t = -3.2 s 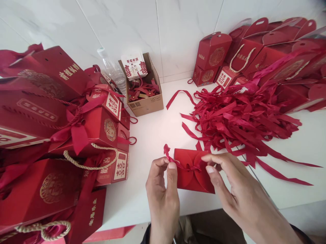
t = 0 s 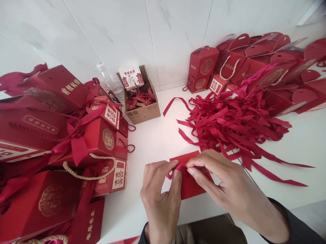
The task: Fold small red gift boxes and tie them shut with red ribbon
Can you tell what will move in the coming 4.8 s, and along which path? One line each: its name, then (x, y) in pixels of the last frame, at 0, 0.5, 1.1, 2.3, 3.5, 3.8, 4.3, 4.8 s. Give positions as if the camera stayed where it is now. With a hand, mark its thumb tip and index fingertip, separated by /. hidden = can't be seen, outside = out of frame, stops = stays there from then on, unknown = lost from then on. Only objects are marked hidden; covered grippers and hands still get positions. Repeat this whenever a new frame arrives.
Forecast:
small red gift box: (190, 176) (193, 175) (193, 171) (189, 172) (192, 173) (190, 172) (188, 171) (187, 170)
red satin ribbon: (184, 168) (190, 169) (189, 166) (188, 168) (188, 165) (188, 164) (187, 161) (189, 166)
left hand: (176, 168)/(179, 162) (172, 165)/(172, 162) (176, 162)/(173, 154) (187, 169)/(190, 159) (189, 166)/(194, 159) (181, 161)/(188, 158) (187, 160)/(193, 162) (195, 170)/(206, 176)
right hand: (193, 167)/(189, 174) (210, 163)/(201, 164) (203, 162)/(200, 157) (195, 165)/(189, 168) (197, 162)/(193, 165) (200, 160)/(194, 156) (199, 174)/(189, 181) (198, 165)/(193, 166)

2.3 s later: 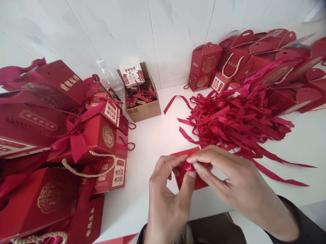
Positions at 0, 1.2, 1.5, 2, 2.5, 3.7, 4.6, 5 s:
red satin ribbon: (189, 166) (189, 163) (189, 162) (188, 159) (191, 164) (191, 161) (191, 155) (188, 159)
left hand: (188, 168)/(191, 157) (190, 165)/(196, 157) (182, 160)/(189, 157) (188, 158)/(194, 161) (196, 168)/(208, 175) (187, 155)/(197, 162) (190, 154)/(195, 172) (191, 156)/(192, 158)
right hand: (196, 163)/(191, 166) (198, 160)/(194, 163) (201, 158)/(196, 154) (201, 173)/(190, 180) (199, 164)/(194, 165) (200, 160)/(199, 159) (193, 157)/(191, 152) (195, 167)/(192, 171)

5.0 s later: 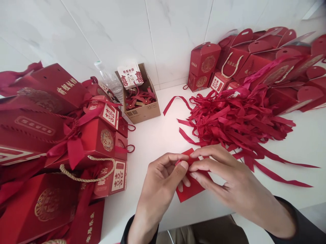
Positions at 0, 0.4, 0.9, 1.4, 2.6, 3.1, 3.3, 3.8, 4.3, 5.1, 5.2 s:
small red gift box: (191, 176) (194, 176) (193, 175) (190, 175) (191, 173) (191, 173) (191, 173) (192, 174) (194, 170) stops
red satin ribbon: (188, 162) (186, 167) (186, 169) (187, 172) (190, 169) (189, 169) (190, 170) (190, 172) (194, 166) stops
left hand: (191, 160)/(192, 161) (189, 170)/(188, 160) (177, 170)/(190, 167) (179, 175)/(184, 168) (172, 183)/(182, 186) (173, 184)/(183, 185) (171, 187)/(181, 189) (181, 186)/(186, 177) (172, 183)/(180, 184) (183, 167)/(189, 169) (181, 166)/(188, 168)
right hand: (196, 170)/(192, 175) (193, 168)/(187, 163) (190, 169)/(188, 170) (191, 165)/(190, 171) (203, 151)/(198, 151) (202, 153)/(201, 154) (203, 151)/(202, 154) (198, 156)/(197, 155) (202, 152)/(201, 150) (204, 176)/(201, 180) (205, 176)/(203, 181)

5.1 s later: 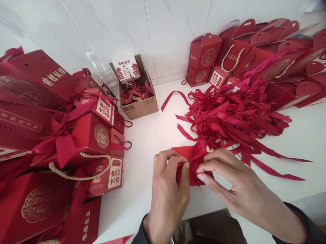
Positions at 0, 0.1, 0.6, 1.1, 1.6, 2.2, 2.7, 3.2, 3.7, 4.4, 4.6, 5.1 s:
left hand: (181, 164)/(188, 165) (179, 163)/(186, 165) (181, 156)/(187, 159) (178, 152)/(182, 155) (178, 180)/(184, 181) (183, 184)/(191, 184) (178, 180)/(187, 185) (178, 179)/(185, 187) (178, 180)/(184, 188) (179, 162)/(182, 161) (187, 157)/(190, 157) (176, 156)/(174, 151)
right hand: (203, 172)/(200, 177) (204, 172)/(202, 178) (205, 174)/(203, 180) (206, 176)/(205, 183) (186, 148)/(179, 146) (190, 155)/(194, 159) (194, 151)/(201, 156) (199, 145)/(200, 145) (203, 144)/(208, 144) (208, 148)/(207, 149) (201, 174)/(208, 182) (204, 174)/(209, 181)

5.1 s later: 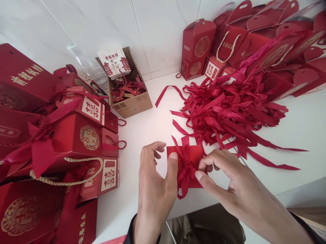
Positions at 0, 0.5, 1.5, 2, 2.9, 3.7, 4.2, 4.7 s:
small red gift box: (186, 166) (187, 167) (187, 167) (188, 166) (186, 167) (187, 169) (185, 170) (176, 172)
red satin ribbon: (186, 165) (187, 166) (187, 166) (188, 165) (187, 167) (187, 166) (184, 167) (177, 169)
left hand: (169, 155)/(167, 150) (171, 190)/(178, 191) (175, 160)/(181, 162) (175, 154)/(180, 157) (172, 148)/(176, 151) (190, 186)/(187, 183) (175, 194)/(181, 208) (157, 197)/(149, 184)
right hand: (199, 171)/(203, 178) (199, 184)/(202, 193) (195, 182)/(200, 196) (195, 181)/(202, 198) (199, 174)/(202, 182) (186, 146)/(184, 140) (182, 141)/(184, 146) (180, 143)/(179, 142)

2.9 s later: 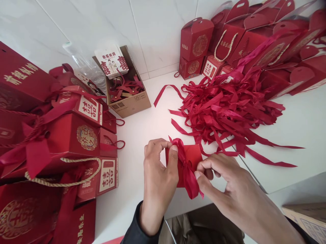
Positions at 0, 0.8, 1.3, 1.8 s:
small red gift box: (185, 166) (186, 167) (184, 169) (174, 171)
red satin ribbon: (186, 165) (186, 165) (183, 166) (176, 168)
left hand: (171, 146)/(175, 150) (189, 184)/(186, 182) (174, 193)/(180, 206) (156, 196)/(147, 184)
right hand: (198, 172)/(201, 180) (185, 145)/(183, 139) (181, 140)/(182, 145) (179, 141)/(177, 141)

